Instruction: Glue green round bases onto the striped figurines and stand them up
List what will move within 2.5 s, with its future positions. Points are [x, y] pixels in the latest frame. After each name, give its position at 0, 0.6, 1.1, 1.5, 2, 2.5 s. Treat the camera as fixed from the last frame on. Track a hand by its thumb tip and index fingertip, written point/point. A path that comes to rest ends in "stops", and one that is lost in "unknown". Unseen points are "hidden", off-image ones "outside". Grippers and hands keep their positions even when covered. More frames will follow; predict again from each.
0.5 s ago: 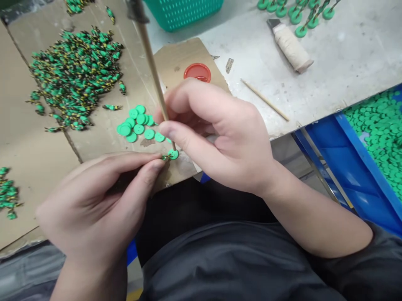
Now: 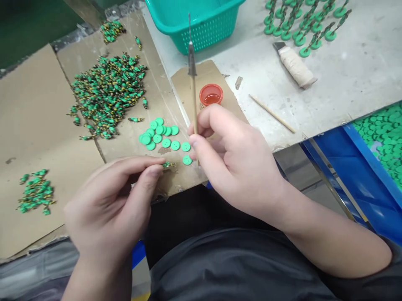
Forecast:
wooden stick tool with a blade end: [194, 92] [208, 86] [212, 91] [209, 93] [180, 111] [147, 125]
green striped figurine: [166, 166] [174, 166] [178, 166] hidden hidden hidden
green round base: [187, 160] [181, 164] [183, 165] [185, 165] [186, 169] hidden
left hand: [157, 168]/[160, 164] [168, 168]/[176, 165] [171, 170]/[179, 164] [174, 175]/[181, 165] stops
right hand: [194, 136]/[202, 149] [191, 139]/[203, 147] [195, 141]/[207, 147] [195, 143]/[204, 151] [183, 157]/[185, 166] [178, 165]/[175, 174]

